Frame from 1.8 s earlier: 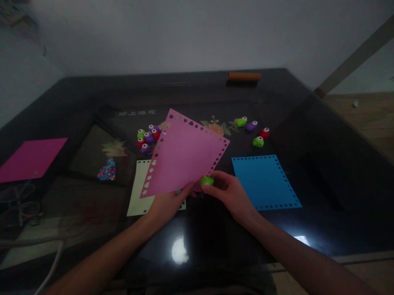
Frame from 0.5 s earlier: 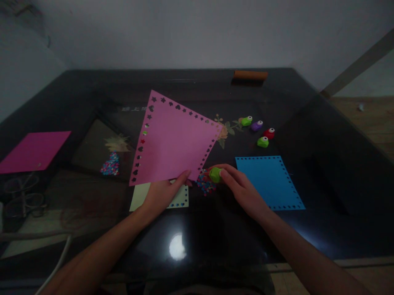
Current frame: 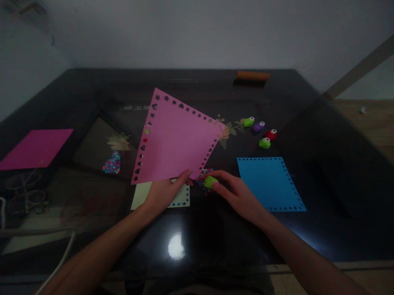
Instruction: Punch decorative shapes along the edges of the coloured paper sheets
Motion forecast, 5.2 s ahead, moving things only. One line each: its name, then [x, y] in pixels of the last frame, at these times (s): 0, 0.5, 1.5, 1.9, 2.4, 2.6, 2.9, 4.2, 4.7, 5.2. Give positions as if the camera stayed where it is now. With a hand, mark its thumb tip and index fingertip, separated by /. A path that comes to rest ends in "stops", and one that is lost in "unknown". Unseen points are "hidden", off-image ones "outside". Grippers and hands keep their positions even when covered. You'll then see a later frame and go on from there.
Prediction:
light pink punched paper sheet: [177, 143] [178, 142] [187, 143] [185, 143] [183, 142] [187, 144] [189, 145] [202, 156] [203, 159] [215, 156]
green craft punch: [211, 183] [209, 191] [211, 188] [212, 186] [220, 177] [225, 175] [242, 163] [268, 125] [270, 127] [278, 126]
left hand: [189, 170]/[191, 183] [189, 171]/[191, 183] [194, 176]/[197, 185] [194, 175]/[196, 186] [191, 173]/[194, 179] [190, 171]/[194, 182] [190, 171]/[192, 181] [199, 179]/[195, 188] [200, 181]/[196, 190] [208, 180]/[203, 187]
right hand: [210, 183]/[204, 178] [206, 197]/[201, 188] [212, 188]/[204, 185] [214, 186]/[207, 184] [215, 185]/[213, 171] [218, 185]/[217, 167] [234, 171]/[235, 156] [265, 126]/[266, 124] [266, 128]/[267, 125] [278, 151]/[272, 149]

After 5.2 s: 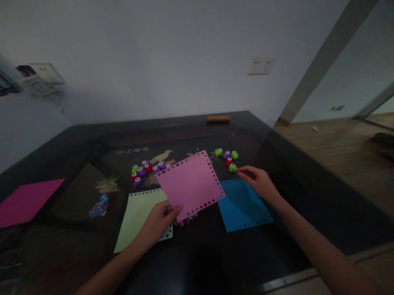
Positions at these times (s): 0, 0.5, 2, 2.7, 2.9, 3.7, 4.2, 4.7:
light pink punched paper sheet: [190, 184] [223, 179] [245, 197] [244, 199] [243, 198] [241, 200] stops
left hand: [185, 206]/[183, 214] [212, 196]/[214, 200] [220, 214]/[224, 206] [220, 219]/[224, 204] stops
right hand: [239, 173]/[236, 172] [245, 174]/[241, 173] [256, 191]/[253, 184] [253, 191]/[252, 184] [253, 191]/[252, 184] [252, 192]/[250, 184] [252, 192]/[250, 184] [253, 190]/[254, 184]

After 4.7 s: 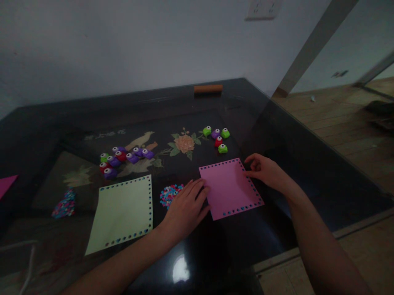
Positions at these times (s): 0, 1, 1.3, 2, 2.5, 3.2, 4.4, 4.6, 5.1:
left hand: [208, 205]/[210, 190] [208, 203]/[210, 184] [185, 198]/[193, 184] [120, 200]/[124, 185] [124, 204]/[123, 181] [123, 205]/[122, 183] [124, 205]/[118, 185] [123, 205]/[117, 187] [105, 190]/[107, 184]
right hand: [244, 173]/[246, 165] [243, 166]/[246, 163] [244, 159]/[246, 159] [160, 179]/[159, 172] [145, 194]/[144, 175] [146, 195]/[143, 180] [144, 181]/[139, 180] [139, 184]/[139, 181] [133, 192]/[134, 178]

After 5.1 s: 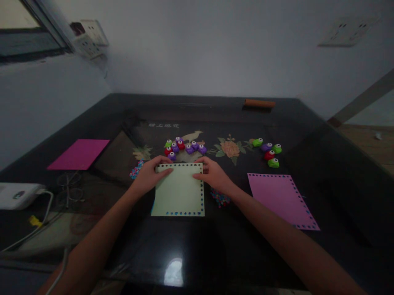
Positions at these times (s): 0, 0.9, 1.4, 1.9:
pale green punched paper sheet: [179, 188] [185, 166] [214, 159] [240, 155]
left hand: [172, 168]/[172, 164] [170, 162]/[173, 158] [200, 170]/[195, 183] [222, 168]/[218, 177]
right hand: [193, 177]/[194, 165] [198, 174]/[198, 173] [226, 170]/[223, 172] [245, 171]/[241, 174]

